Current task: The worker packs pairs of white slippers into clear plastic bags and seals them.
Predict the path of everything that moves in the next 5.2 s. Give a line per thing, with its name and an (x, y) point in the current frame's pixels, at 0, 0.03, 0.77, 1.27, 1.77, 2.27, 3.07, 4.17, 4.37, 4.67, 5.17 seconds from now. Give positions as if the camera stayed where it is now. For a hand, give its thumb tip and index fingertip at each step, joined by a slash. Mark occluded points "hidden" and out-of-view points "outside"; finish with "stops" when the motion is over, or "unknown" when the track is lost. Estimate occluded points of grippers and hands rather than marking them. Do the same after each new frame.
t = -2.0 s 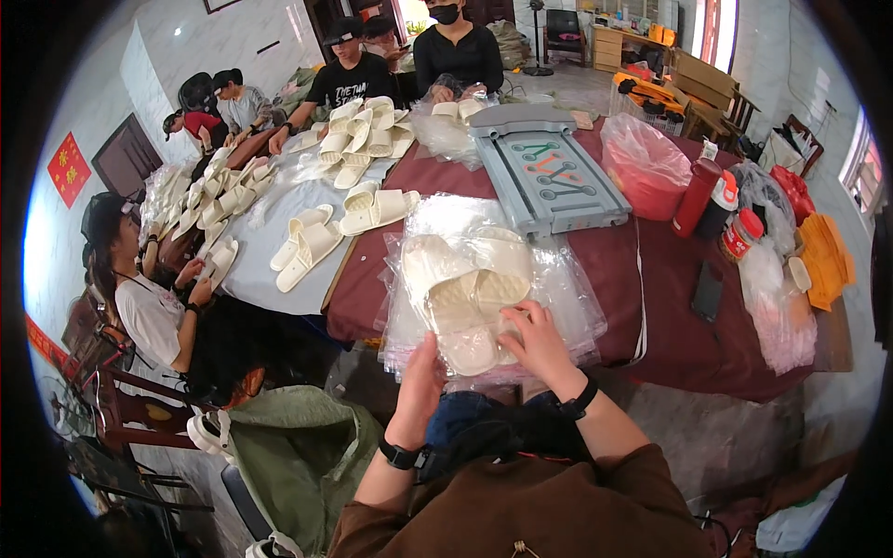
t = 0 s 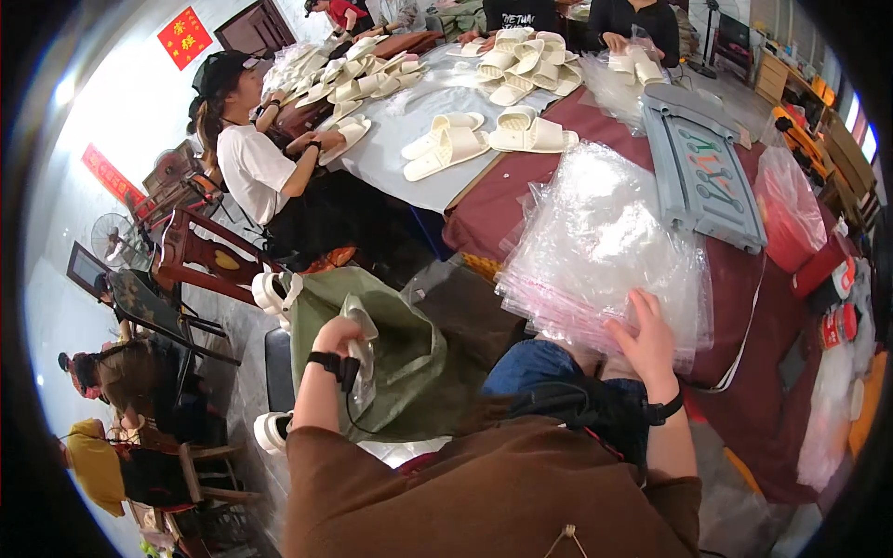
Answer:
bagged pair of white slippers: (361, 349) (365, 345) (399, 358) (404, 379) hidden hidden hidden hidden hidden hidden hidden
pair of white slippers: (530, 133) (530, 133) (530, 133) (530, 133) (530, 133) (530, 133) (530, 133) (528, 139) (520, 117) (509, 87) (646, 159)
green woven sack: (380, 356) (380, 356) (380, 356) (380, 356) (372, 351) (341, 376) (379, 336) (360, 322) stops
left hand: (358, 336)/(355, 336) (366, 331)/(364, 333) (392, 366)/(394, 368) (394, 381)/(392, 374) (426, 342)/(411, 327) (393, 283)/(388, 291) (447, 291)/(428, 293) (534, 158)/(525, 160) (510, 121)/(508, 128) (490, 62)/(491, 71) (626, 133)/(626, 125)
right hand: (612, 324)/(636, 293) (614, 325)/(638, 294) (619, 328)/(642, 296) (614, 326)/(639, 293) (606, 328)/(632, 294) (608, 327)/(631, 294) (609, 330)/(633, 295) (601, 339)/(625, 303) stops

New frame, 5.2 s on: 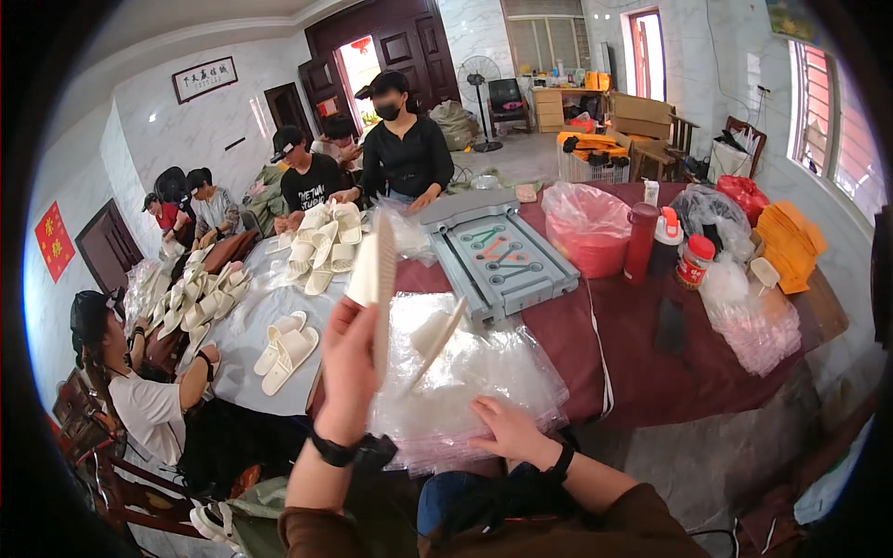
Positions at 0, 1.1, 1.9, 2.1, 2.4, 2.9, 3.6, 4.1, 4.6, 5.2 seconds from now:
pair of white slippers: (398, 314) (469, 367) (447, 378) (430, 375) (434, 380) (443, 374) (449, 378) (514, 365) (535, 428) (517, 467)
clear plastic bag: hidden hidden hidden hidden hidden hidden hidden (425, 378) (433, 378) (443, 382)
left hand: (372, 306)/(373, 295) (462, 397)/(427, 378) (427, 407)/(419, 394) (426, 407)/(416, 395) (441, 412)/(421, 396) (454, 419)/(431, 395) (462, 431)/(436, 398) (446, 425)/(442, 399) (459, 417)/(462, 403) (463, 450)/(457, 449)
right hand: (471, 442)/(474, 402) (495, 423)/(499, 394) (504, 410)/(512, 390) (487, 409)/(491, 386) (481, 421)/(480, 395) (454, 375)/(478, 376) (463, 367)/(486, 378) (541, 354)/(543, 365) (568, 408)/(554, 403) (556, 463)/(540, 452)

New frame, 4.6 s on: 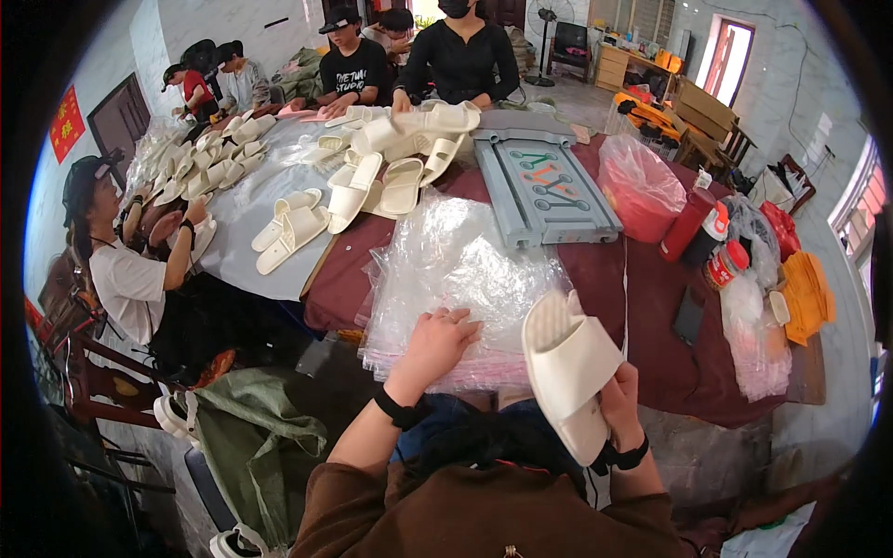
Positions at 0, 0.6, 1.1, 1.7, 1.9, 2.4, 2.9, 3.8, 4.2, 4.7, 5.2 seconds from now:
pair of white slippers: (571, 374) (540, 412) (530, 406) (525, 396) (531, 388) (499, 329) (468, 274) (465, 293) (469, 297) (471, 307) (471, 308)
clear plastic bag: (458, 290) (475, 297) (466, 282) (470, 283) (473, 280) (473, 287) (470, 286) (469, 321) (469, 317) (471, 307) (471, 308)
left hand: (474, 340)/(480, 324) (476, 377)/(469, 375) (473, 340)/(472, 324) (479, 336)/(490, 315) (478, 331)/(488, 320) (522, 355)/(532, 348) (483, 359)/(496, 358) (375, 395)/(389, 362) (409, 392)/(412, 372) (407, 361)/(410, 364) (405, 360)/(403, 362)
right hand: (596, 362)/(582, 352) (568, 416)/(555, 401) (556, 411)/(546, 393) (546, 399)/(550, 393) (549, 394)/(560, 392) (509, 341)/(515, 341) (464, 283)/(476, 278) (558, 361)/(546, 342) (565, 345)/(561, 340) (558, 328)/(567, 305) (495, 350)/(498, 324)

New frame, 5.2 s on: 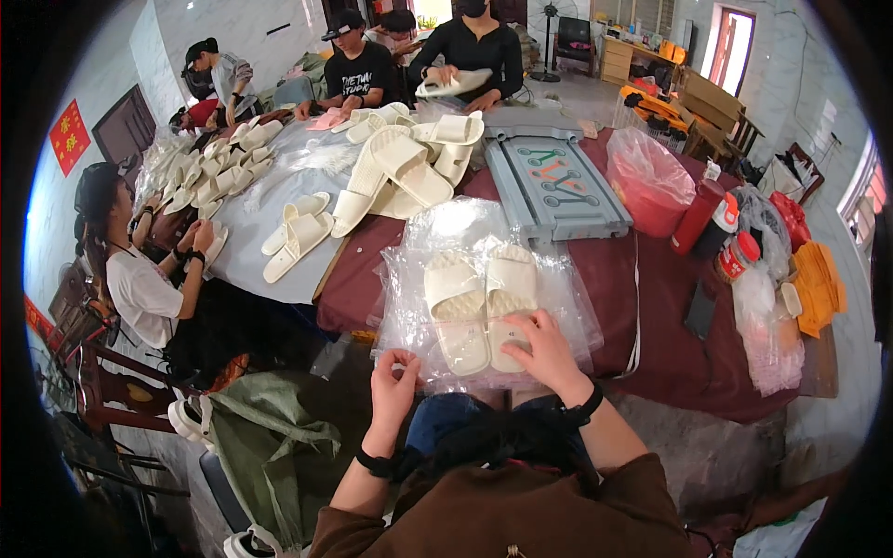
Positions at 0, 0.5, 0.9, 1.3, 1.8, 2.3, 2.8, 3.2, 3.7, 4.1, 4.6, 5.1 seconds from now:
pair of white slippers: (481, 306) (482, 303) (478, 299) (485, 299) (460, 302) (447, 295) (219, 411) (339, 439) (337, 448) (336, 455) hidden hidden
clear plastic bag: (481, 306) (483, 303) (480, 299) (488, 299) (463, 302) (442, 298) (219, 411) (339, 439) (337, 448) (336, 455) hidden hidden
green woven sack: (276, 449) (276, 449) (276, 449) (276, 449) (276, 449) (276, 449) (276, 449) (300, 444) (291, 457) (296, 450) (287, 471) (276, 451)
left hand: (417, 360)/(415, 362) (423, 344)/(413, 330) (459, 337)/(459, 335) (444, 343)/(449, 334) (452, 340)/(462, 329) (424, 345)/(422, 321) (227, 428)/(217, 428) (320, 448)/(325, 447) (321, 436)/(317, 427) (344, 466)/(338, 455) (363, 427)/(355, 409) (332, 296)/(322, 286)
right hand: (507, 348)/(509, 321) (507, 344)/(511, 318) (508, 347)/(515, 319) (520, 335)/(564, 296) (492, 327)/(503, 308) (541, 328)/(539, 307) (535, 326)/(533, 305) (540, 326)/(537, 305) (536, 328)/(533, 306) stops

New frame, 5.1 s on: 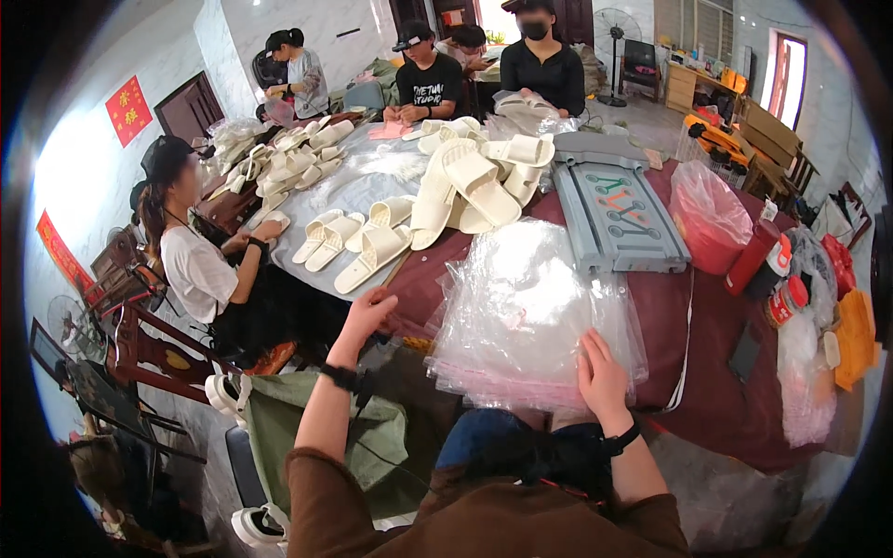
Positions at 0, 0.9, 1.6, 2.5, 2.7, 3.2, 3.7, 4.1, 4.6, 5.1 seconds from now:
pair of white slippers: (377, 243) (378, 215) (601, 287) (595, 321) (567, 305) (544, 312) (533, 309) (544, 302) (665, 352) (660, 399)
left hand: (395, 300)/(385, 289) (348, 187)/(368, 185) (551, 277)/(594, 256) (561, 336)/(551, 325) (520, 324)/(517, 317) (512, 338)/(503, 328) (509, 343)/(485, 311) (511, 365)/(501, 314) (531, 365)/(550, 341) (506, 396)/(514, 375)
right hand: (585, 359)/(587, 338) (584, 363)/(588, 342) (606, 348)/(597, 339) (606, 352)/(617, 333) (609, 329)/(616, 306) (577, 321)/(595, 292) (527, 311)/(542, 288) (554, 287)/(563, 293) (665, 351)/(657, 340) (663, 393)/(664, 375)

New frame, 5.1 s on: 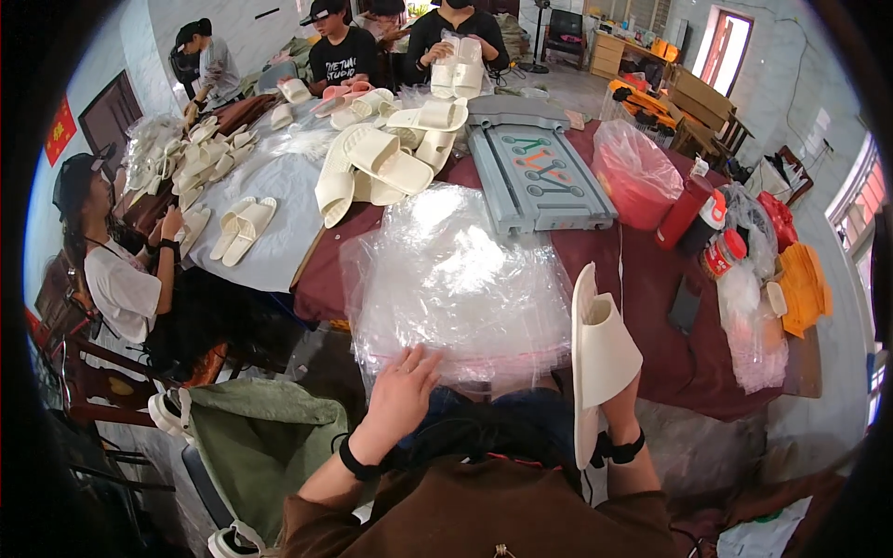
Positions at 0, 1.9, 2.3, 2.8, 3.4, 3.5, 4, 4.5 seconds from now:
pair of white slippers: (600, 360) (462, 252) (447, 273) (447, 273) (452, 289) stops
clear plastic bag: (460, 296) (475, 281) (447, 295) (456, 301) (459, 311) (460, 302) (460, 298) (454, 294)
left hand: (436, 373)/(441, 350) (478, 369)/(504, 345) (429, 385)/(406, 325) (388, 371)/(394, 342) (395, 377)/(399, 370) (392, 373)/(395, 368) (392, 332)/(398, 346) (388, 334)/(394, 349)
right hand: (602, 353)/(601, 335) (455, 260)/(461, 256) (478, 386)/(470, 357) (557, 329)/(545, 310) (566, 353)/(562, 344) (563, 350)/(560, 344) (553, 317)/(559, 311) (457, 355)/(452, 326)

